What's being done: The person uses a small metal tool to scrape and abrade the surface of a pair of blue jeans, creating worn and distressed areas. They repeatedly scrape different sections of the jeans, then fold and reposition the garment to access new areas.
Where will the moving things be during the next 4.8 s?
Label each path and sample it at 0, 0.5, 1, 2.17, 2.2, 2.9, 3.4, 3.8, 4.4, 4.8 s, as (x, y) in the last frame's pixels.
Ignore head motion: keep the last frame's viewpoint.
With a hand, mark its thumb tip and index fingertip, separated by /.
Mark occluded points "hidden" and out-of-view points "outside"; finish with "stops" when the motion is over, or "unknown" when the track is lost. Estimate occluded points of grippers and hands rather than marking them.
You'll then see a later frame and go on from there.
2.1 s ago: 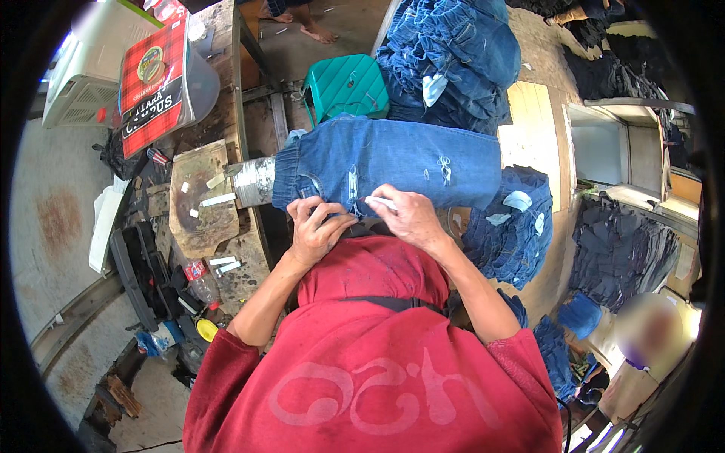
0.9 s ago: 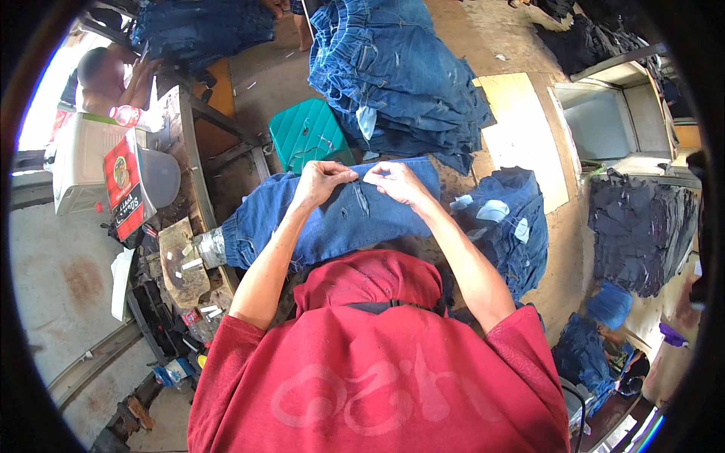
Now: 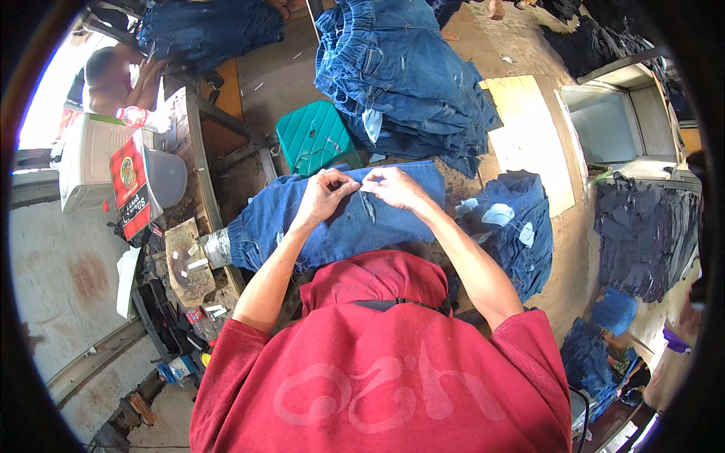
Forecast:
ripped blue jeans: (338, 217) (343, 215) (335, 211) (520, 104) (522, 91) (404, 69) (394, 58) stops
plain blue jeans with elastic waist: (510, 230) (510, 230) (510, 230) (510, 230) (510, 230) (510, 230) (515, 238) (541, 221) (467, 156) (374, 202)
small white-handled scraping blade: (372, 180) (441, 185) (458, 211) (655, 179) (655, 173) (532, 270) (551, 282) (523, 252) (438, 178) (452, 204)
left hand: (355, 187)/(351, 186) (248, 190)/(238, 201) (238, 211)/(236, 206) (515, 38)/(487, 17) (510, 16)/outside (324, 66)/(337, 35) (440, 91)/(440, 83) (542, 198)/(535, 212) (400, 124)/(413, 126) (339, 174)/(359, 178)
right hand: (363, 187)/(366, 186) (435, 187)/(433, 191) (456, 200)/(453, 214) (654, 172)/(647, 176) (656, 166)/(649, 171) (523, 278)/(534, 271) (541, 280)/(550, 278) (542, 219)/(563, 206) (440, 188)/(443, 181) (350, 270)/(360, 256)

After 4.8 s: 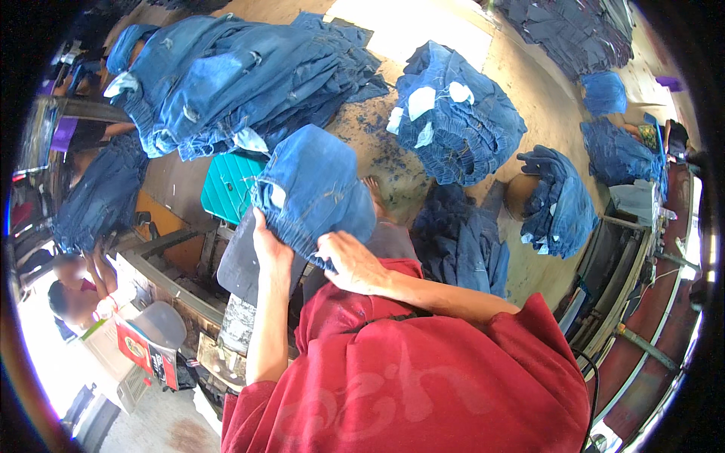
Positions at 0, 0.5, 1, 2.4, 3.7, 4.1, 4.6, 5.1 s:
plain blue jeans with elastic waist: (312, 193) (300, 217) (314, 193) (330, 191) (312, 227) stops
small white-handled scraping blade: (361, 137) (399, 146) (404, 100) (427, 53) (299, 175) (317, 183) (303, 175) (300, 171)
left hand: (254, 205)/(274, 191) (215, 290)/(230, 273) (305, 217)/(282, 195) (334, 170)/(314, 142) (298, 160)/(294, 161) stops
right hand: (328, 268)/(322, 252) (375, 138)/(383, 151) (387, 79)/(397, 83) (405, 60)/(420, 58) (309, 182)/(302, 176) (322, 187)/(315, 180) (315, 183)/(308, 177) (310, 177)/(302, 170)

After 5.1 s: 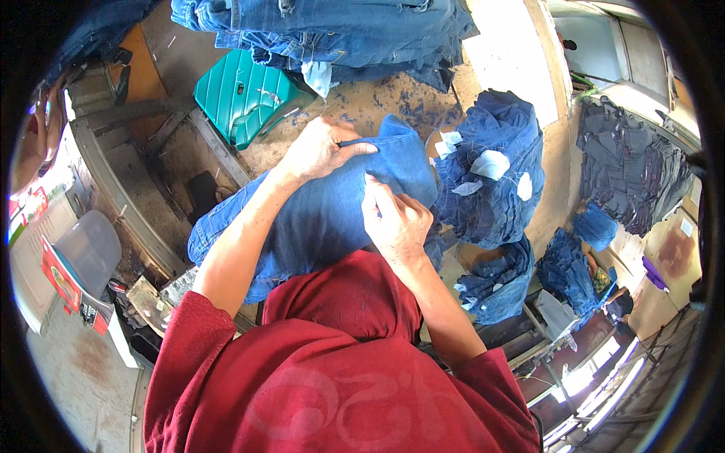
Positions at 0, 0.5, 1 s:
small white-handled scraping blade: (366, 178) (376, 201) (378, 207)
right hand: (372, 191)/(371, 180) (380, 213)/(380, 201) (383, 219)/(382, 208)

